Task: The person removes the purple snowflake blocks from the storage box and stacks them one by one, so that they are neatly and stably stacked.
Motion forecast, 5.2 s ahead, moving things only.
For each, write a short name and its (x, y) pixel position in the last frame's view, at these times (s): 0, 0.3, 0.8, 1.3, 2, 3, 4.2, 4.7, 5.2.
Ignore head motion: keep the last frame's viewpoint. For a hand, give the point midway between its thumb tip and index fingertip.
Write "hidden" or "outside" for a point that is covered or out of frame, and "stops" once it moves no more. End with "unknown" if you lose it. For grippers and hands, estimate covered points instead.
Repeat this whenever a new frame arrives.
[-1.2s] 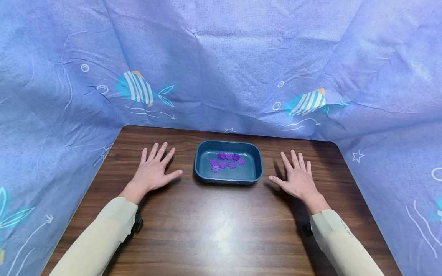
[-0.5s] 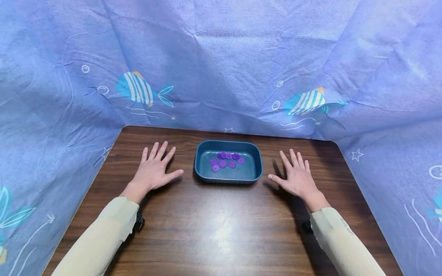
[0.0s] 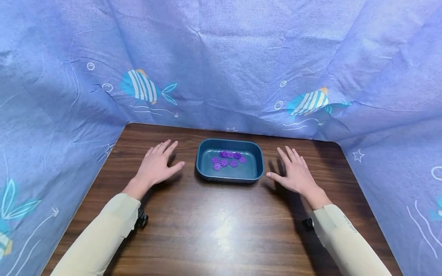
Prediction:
purple snowflake block: hidden hidden hidden hidden hidden (224, 163) (243, 155) (263, 153) (274, 159)
left hand: (179, 152) (182, 149) (192, 149) (199, 155) stops
right hand: (274, 161) (267, 158) (247, 158) (230, 161) (223, 166) (224, 165) (242, 156) (263, 154) (275, 160)

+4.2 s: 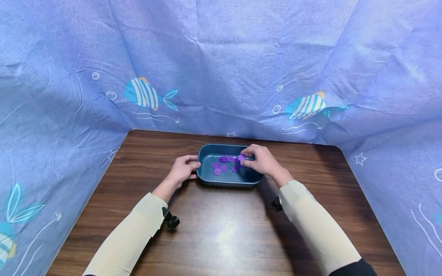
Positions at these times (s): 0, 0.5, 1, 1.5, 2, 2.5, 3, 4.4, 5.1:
purple snowflake block: (242, 158) (262, 156) (273, 162) (276, 166) stops
right hand: (241, 159) (262, 157) (275, 163) (278, 168) (277, 168) (278, 167) (272, 159) (218, 170) (215, 172)

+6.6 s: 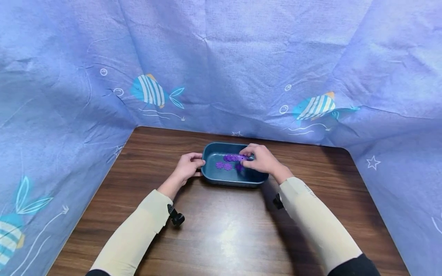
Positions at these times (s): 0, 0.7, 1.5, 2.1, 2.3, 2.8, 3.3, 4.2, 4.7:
purple snowflake block: (243, 158) (267, 156) (281, 165) (282, 167) (281, 167) (281, 167) (281, 168) hidden hidden
right hand: (241, 160) (267, 158) (284, 167) (284, 169) (284, 169) (283, 169) (284, 168) (255, 156) (245, 159)

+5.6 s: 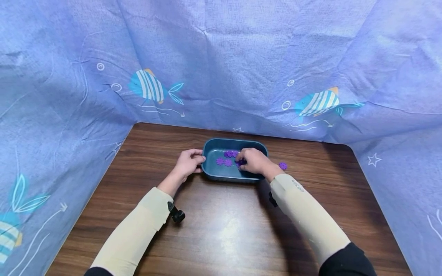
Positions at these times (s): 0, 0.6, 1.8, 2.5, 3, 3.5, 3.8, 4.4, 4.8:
purple snowflake block: (240, 163) (239, 163) (240, 164) (242, 160) (257, 154) (273, 155) (279, 159) (284, 165) (282, 165)
right hand: (238, 166) (237, 165) (239, 166) (241, 162) (255, 155) (272, 156) (280, 159) (287, 167) (286, 167)

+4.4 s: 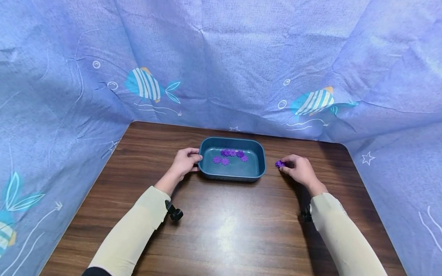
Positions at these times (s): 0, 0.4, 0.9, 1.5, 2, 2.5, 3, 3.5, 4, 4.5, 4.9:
right hand: (283, 165) (282, 166) (282, 165) (281, 166) (281, 166) (281, 166) (275, 153) (250, 147) (240, 152) (238, 155) (238, 158)

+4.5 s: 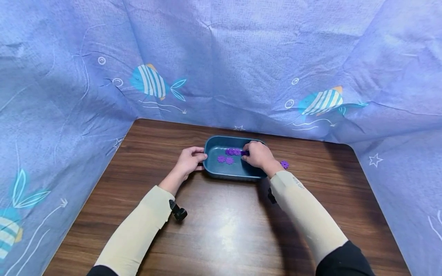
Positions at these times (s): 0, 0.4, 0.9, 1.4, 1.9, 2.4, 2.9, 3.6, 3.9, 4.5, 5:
dark purple snowflake block: (244, 153) (244, 154) (244, 154) (245, 153) (246, 155) (246, 155) (245, 155) (252, 150) (259, 149) (278, 154) (285, 160)
right hand: (243, 155) (243, 157) (242, 157) (243, 154) (248, 153) (245, 156) (244, 157) (251, 151) (257, 149) (279, 155) (287, 162)

